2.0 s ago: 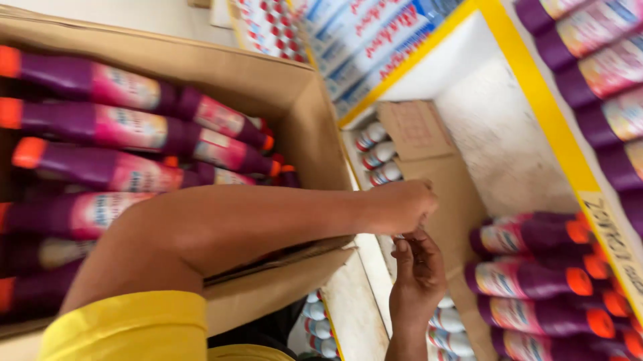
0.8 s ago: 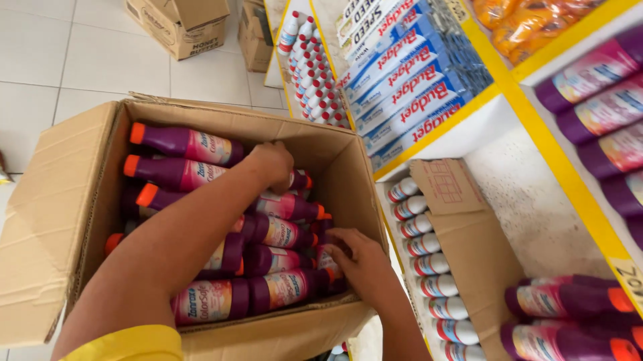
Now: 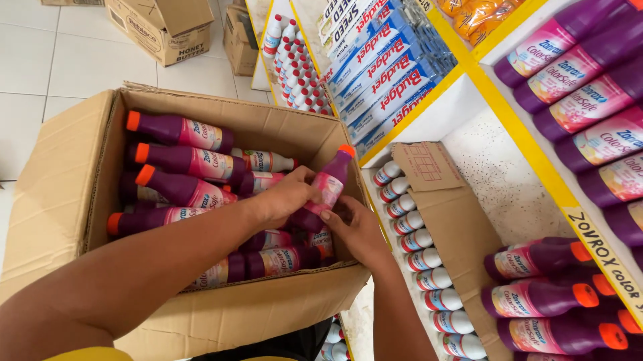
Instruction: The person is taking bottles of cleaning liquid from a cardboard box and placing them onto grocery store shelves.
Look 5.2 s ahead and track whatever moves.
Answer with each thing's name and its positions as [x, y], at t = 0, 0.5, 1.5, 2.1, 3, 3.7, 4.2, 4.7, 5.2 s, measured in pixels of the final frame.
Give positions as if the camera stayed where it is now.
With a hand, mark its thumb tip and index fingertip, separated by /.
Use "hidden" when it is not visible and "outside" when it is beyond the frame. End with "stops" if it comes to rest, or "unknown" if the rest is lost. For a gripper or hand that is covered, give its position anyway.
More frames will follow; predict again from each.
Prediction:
purple bleach bottle with orange cap: [325, 188] [365, 179] [545, 262] [512, 268] stops
purple bleach bottle with orange cap: [278, 213] [278, 213] [278, 213] [278, 213] [278, 213] [292, 215] [308, 194] [393, 172] [480, 200]
left hand: [321, 197]/[321, 182] [345, 197]/[345, 180] [501, 271]/[511, 251] [498, 276]/[503, 253] [313, 199]/[318, 198] [289, 239]/[288, 226] [304, 206]/[300, 199] [389, 201]/[390, 183] [456, 238]/[461, 213]
right hand: [322, 214]/[329, 201] [345, 207]/[357, 183] [483, 290]/[516, 286] [471, 303]/[492, 297] [326, 201]/[325, 193] [308, 224]/[306, 209] [346, 196]/[351, 182] [350, 225]/[397, 192] [432, 241]/[466, 233]

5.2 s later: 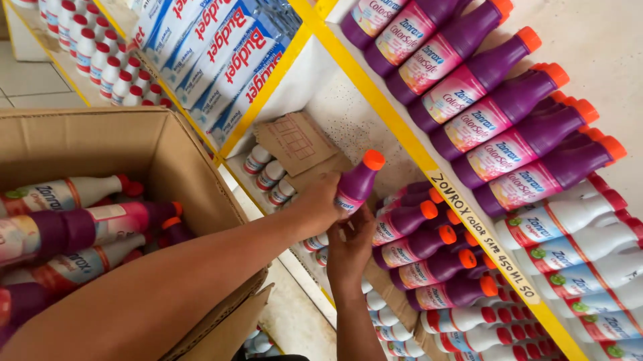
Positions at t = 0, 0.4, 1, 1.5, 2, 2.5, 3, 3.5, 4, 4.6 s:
purple bleach bottle with orange cap: [354, 188] [388, 174] [403, 175] [414, 218] stops
purple bleach bottle with orange cap: [119, 221] [119, 221] [119, 221] [119, 221] [154, 219] [147, 225] [133, 242] [189, 223] [285, 196] [385, 183]
left hand: [349, 212]/[347, 184] [374, 190]/[378, 167] [394, 183]/[390, 167] [263, 212]/[259, 202] [149, 240]/[140, 211] [149, 241]/[136, 209] [143, 212]/[111, 205] [198, 267]/[188, 252] [278, 234]/[270, 186] [364, 198]/[368, 180]
right hand: [329, 223]/[358, 202] [337, 230]/[358, 208] [338, 241]/[353, 216] [263, 233]/[266, 223] [192, 254]/[188, 243] [190, 262]/[187, 225] [182, 252]/[196, 250] [209, 231]/[213, 196] [278, 225]/[299, 199] [358, 220]/[380, 199]

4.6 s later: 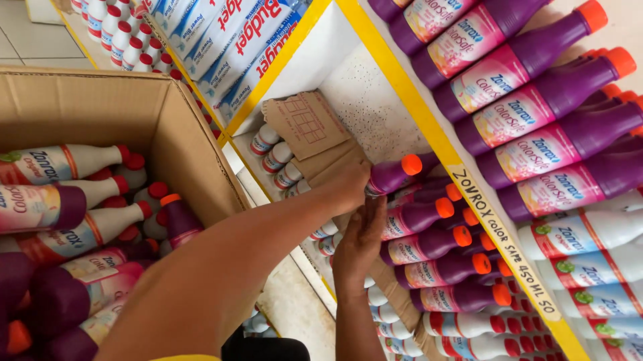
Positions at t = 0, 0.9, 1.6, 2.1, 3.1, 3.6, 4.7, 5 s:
purple bleach bottle with orange cap: [389, 178] [410, 174] [404, 191] [404, 191] [404, 191] [404, 191] [404, 191] hidden
purple bleach bottle with orange cap: [100, 321] [100, 321] [100, 321] [131, 339] [94, 300] [103, 259] [370, 189] [385, 182]
left hand: [365, 191]/[372, 172] [382, 185]/[381, 172] [190, 245]/[187, 242] [126, 358]/[121, 330] [146, 286]/[130, 252] [119, 249]/[125, 229] [355, 204]/[353, 181] [362, 198]/[363, 177]
right hand: [356, 214]/[382, 194] [356, 217]/[382, 201] [201, 252]/[195, 242] [188, 318]/[163, 290] [146, 257]/[146, 210] [127, 292]/[131, 233] [322, 238]/[362, 216] [333, 242]/[358, 226]

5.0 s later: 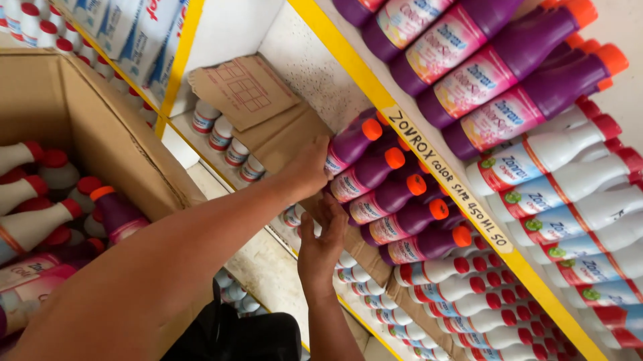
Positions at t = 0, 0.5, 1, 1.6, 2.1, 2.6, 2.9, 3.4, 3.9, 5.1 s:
purple bleach bottle with orange cap: [348, 147] [345, 150] [340, 171] stops
purple bleach bottle with orange cap: outside outside outside outside outside [17, 236] [0, 199] [296, 131] [343, 114] [336, 130]
left hand: [331, 169]/[329, 147] [325, 179]/[319, 142] [155, 178]/[155, 176] outside [88, 285]/[109, 244] [114, 231]/[107, 207] [142, 215]/[94, 160] [302, 157]/[297, 126] [349, 130]/[336, 112] outside
right hand: [305, 216]/[328, 197] [306, 222]/[322, 203] [205, 224]/[207, 212] [89, 291]/[91, 271] [95, 290]/[105, 243] [110, 235]/[121, 200] [120, 227]/[134, 171] [264, 250]/[285, 225] [301, 274]/[316, 257] [94, 299]/[82, 280]

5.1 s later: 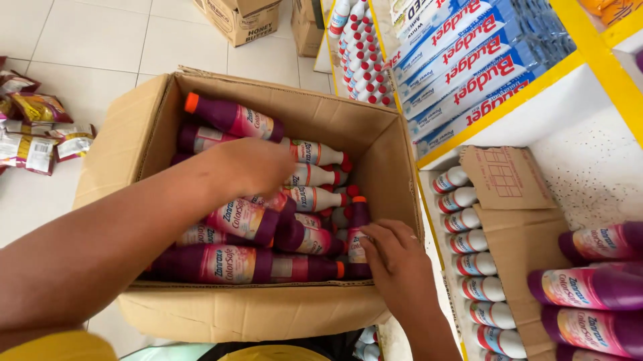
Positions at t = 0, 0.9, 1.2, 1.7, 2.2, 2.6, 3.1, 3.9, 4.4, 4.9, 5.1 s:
purple bleach bottle with orange cap: [269, 196] [318, 186] [405, 192] [560, 210] [619, 239] [621, 244] [614, 240] stops
purple bleach bottle with orange cap: [236, 118] [236, 118] [236, 118] [236, 118] [236, 118] [236, 118] [236, 118] [246, 124] [287, 152] [370, 226] [374, 224]
left hand: [271, 188]/[277, 182] [328, 171]/[340, 144] [407, 180]/[413, 147] [481, 229]/[473, 202] [554, 245]/[567, 228] [557, 248]/[578, 235] [461, 234]/[465, 235] [229, 120]/[240, 100] [305, 153]/[320, 138] [391, 213]/[377, 191] [392, 206]/[374, 185]
right hand: [366, 243]/[369, 227] [341, 237]/[359, 196] [359, 225]/[370, 200] [443, 240]/[488, 224] [483, 311]/[513, 302] [477, 309]/[503, 300] [424, 272]/[438, 258] [355, 244]/[359, 225] [358, 248]/[363, 226] [348, 259]/[380, 219] [359, 253]/[385, 213]

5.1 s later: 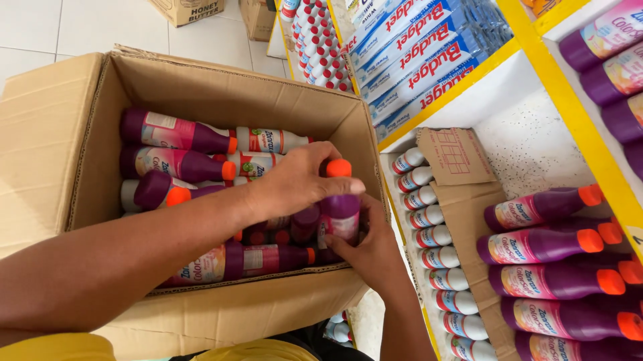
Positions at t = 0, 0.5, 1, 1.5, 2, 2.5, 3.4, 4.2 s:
purple bleach bottle with orange cap: [339, 206] [409, 191] [502, 223] [510, 218] stops
purple bleach bottle with orange cap: [304, 225] [304, 225] [304, 225] [304, 225] [301, 230] [299, 234] [326, 199] [439, 195]
left hand: [356, 189]/[338, 169] [364, 228]/[374, 186] [465, 228]/[475, 210] [472, 224]/[484, 210] [428, 221]/[440, 210] [309, 239]/[317, 224] [327, 156]/[326, 170] [409, 242]/[432, 220]
right hand: [327, 238]/[350, 197] [376, 215]/[397, 194] [471, 231]/[503, 222] [445, 260]/[476, 249] [418, 243]/[437, 233] [336, 222]/[338, 206] [329, 232]/[348, 192] [426, 222]/[450, 208]

